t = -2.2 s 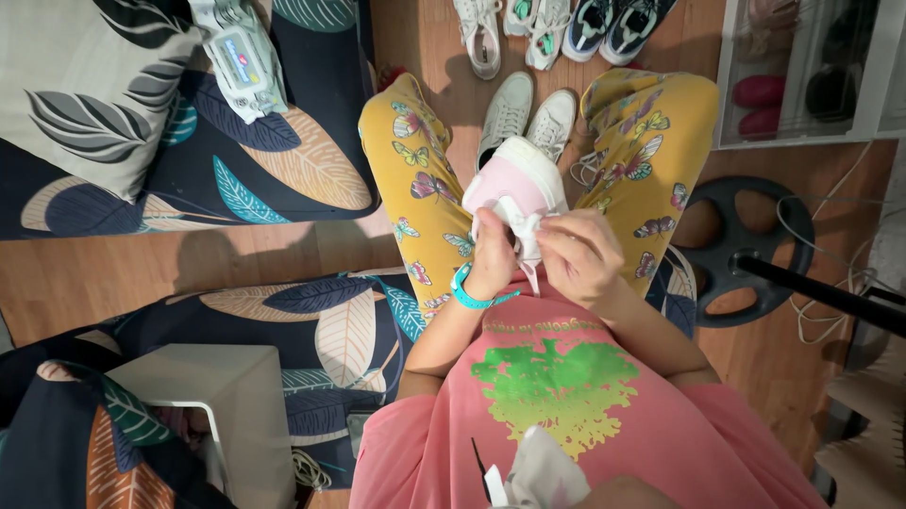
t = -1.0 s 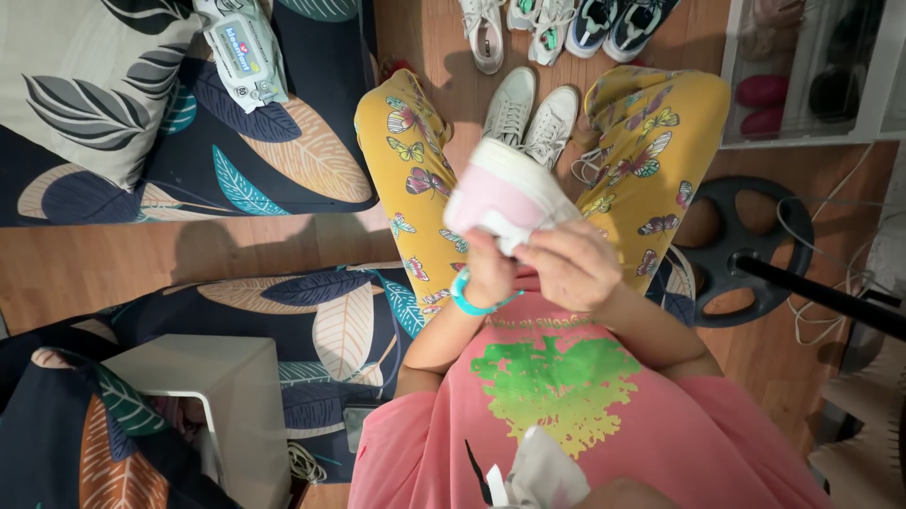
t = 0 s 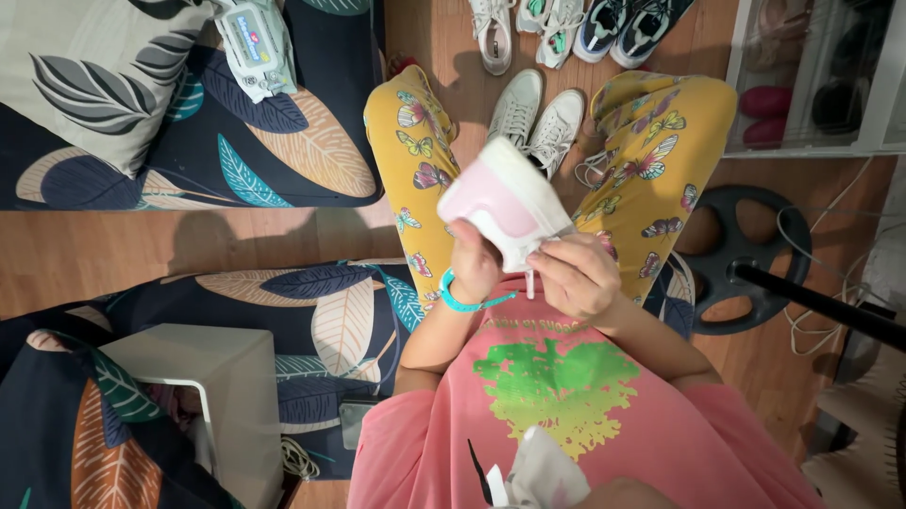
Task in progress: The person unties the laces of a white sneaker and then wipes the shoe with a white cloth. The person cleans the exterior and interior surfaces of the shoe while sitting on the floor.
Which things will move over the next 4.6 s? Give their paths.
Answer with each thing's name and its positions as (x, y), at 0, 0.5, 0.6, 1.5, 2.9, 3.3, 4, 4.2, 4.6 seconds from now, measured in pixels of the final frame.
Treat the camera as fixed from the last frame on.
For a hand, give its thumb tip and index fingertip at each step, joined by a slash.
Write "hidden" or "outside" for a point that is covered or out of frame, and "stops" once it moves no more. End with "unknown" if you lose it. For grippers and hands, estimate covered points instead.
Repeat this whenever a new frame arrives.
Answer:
white and pink sneaker: (505, 202) (517, 207) (535, 198) (534, 206) (520, 200) (506, 198) (498, 206) (502, 202) (506, 204)
small white wiping cloth: (532, 257) (524, 263) (531, 233) (548, 242) (561, 250) (555, 274) (577, 220) (566, 251) (563, 237)
left hand: (462, 231)/(515, 199) (478, 235)/(531, 209) (509, 239)/(551, 212) (519, 241)/(552, 215) (565, 260)/(567, 225) (565, 254)/(571, 216) (566, 253)/(572, 216) (561, 250)/(572, 215) (565, 267)/(587, 244)
right hand: (538, 249)/(533, 250) (536, 251)/(533, 253) (548, 244)/(542, 247) (566, 241)/(561, 246) (590, 244)/(584, 244) (574, 257)/(562, 260) (565, 250)/(565, 252) (556, 270)/(557, 273) (557, 279)/(551, 264)

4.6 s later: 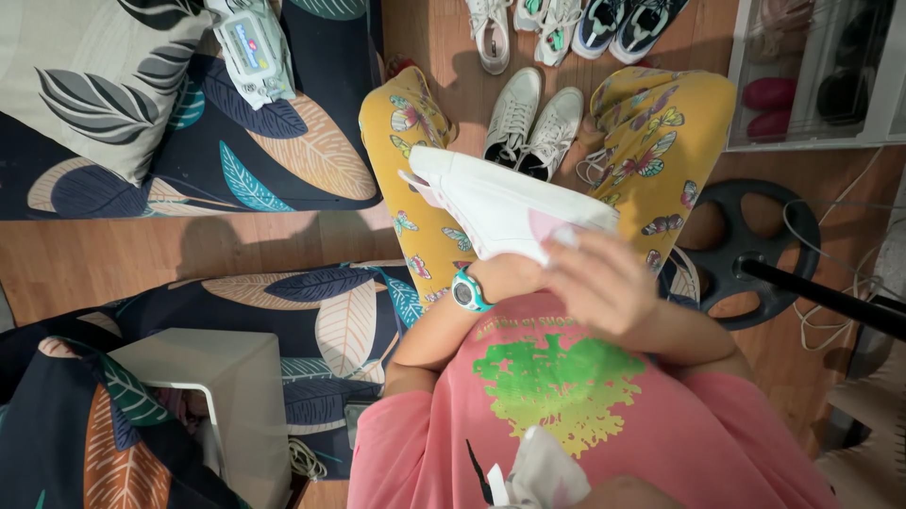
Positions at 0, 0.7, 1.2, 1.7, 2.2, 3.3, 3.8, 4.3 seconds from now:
white and pink sneaker: (507, 204) (527, 201) (553, 193) (509, 213) (507, 223) (523, 201) (517, 207) (501, 205)
small white wiping cloth: (563, 236) (574, 238) (571, 236) (557, 259) (529, 299) (507, 261) (530, 281) (542, 263)
left hand: (567, 266)/(589, 243) (572, 276)/(591, 245) (538, 238)/(564, 200) (459, 220)/(502, 189) (438, 214)/(497, 184) (452, 178)/(491, 149) (435, 194)/(476, 153) (429, 202)/(466, 162)
right hand: (558, 279)/(551, 264) (580, 277)/(565, 263) (573, 253)/(570, 259) (539, 293)/(536, 291) (523, 311)/(526, 311) (528, 290)/(518, 280) (540, 302)/(529, 295) (546, 287)/(536, 279)

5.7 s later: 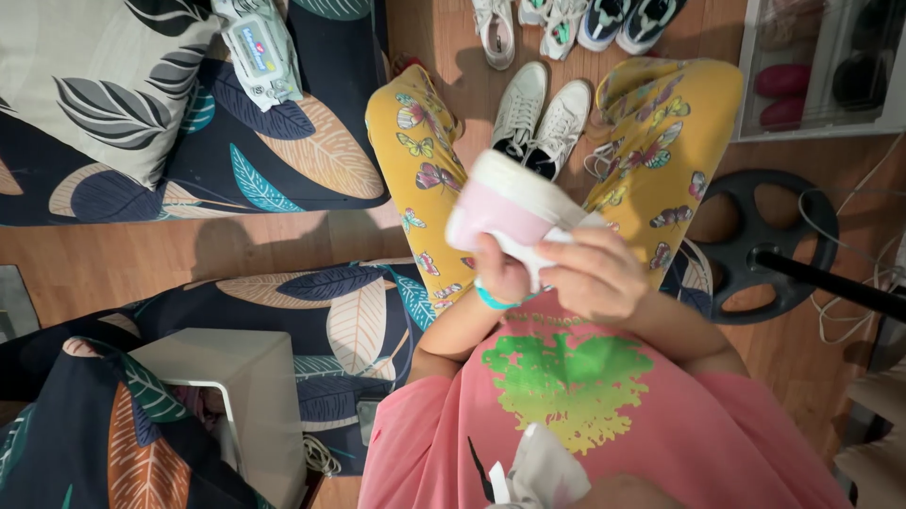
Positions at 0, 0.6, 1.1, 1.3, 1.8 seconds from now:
white and pink sneaker: (517, 212) (520, 219) (510, 214) (509, 211) (536, 210)
left hand: (479, 241)/(528, 201) (484, 241)/(531, 203) (473, 239)/(519, 199) (474, 238)/(520, 197) (533, 253)/(564, 201)
right hand: (556, 273)/(548, 270) (554, 272)/(553, 272) (553, 260)/(548, 263) (550, 267)/(542, 267) (567, 241)/(565, 250)

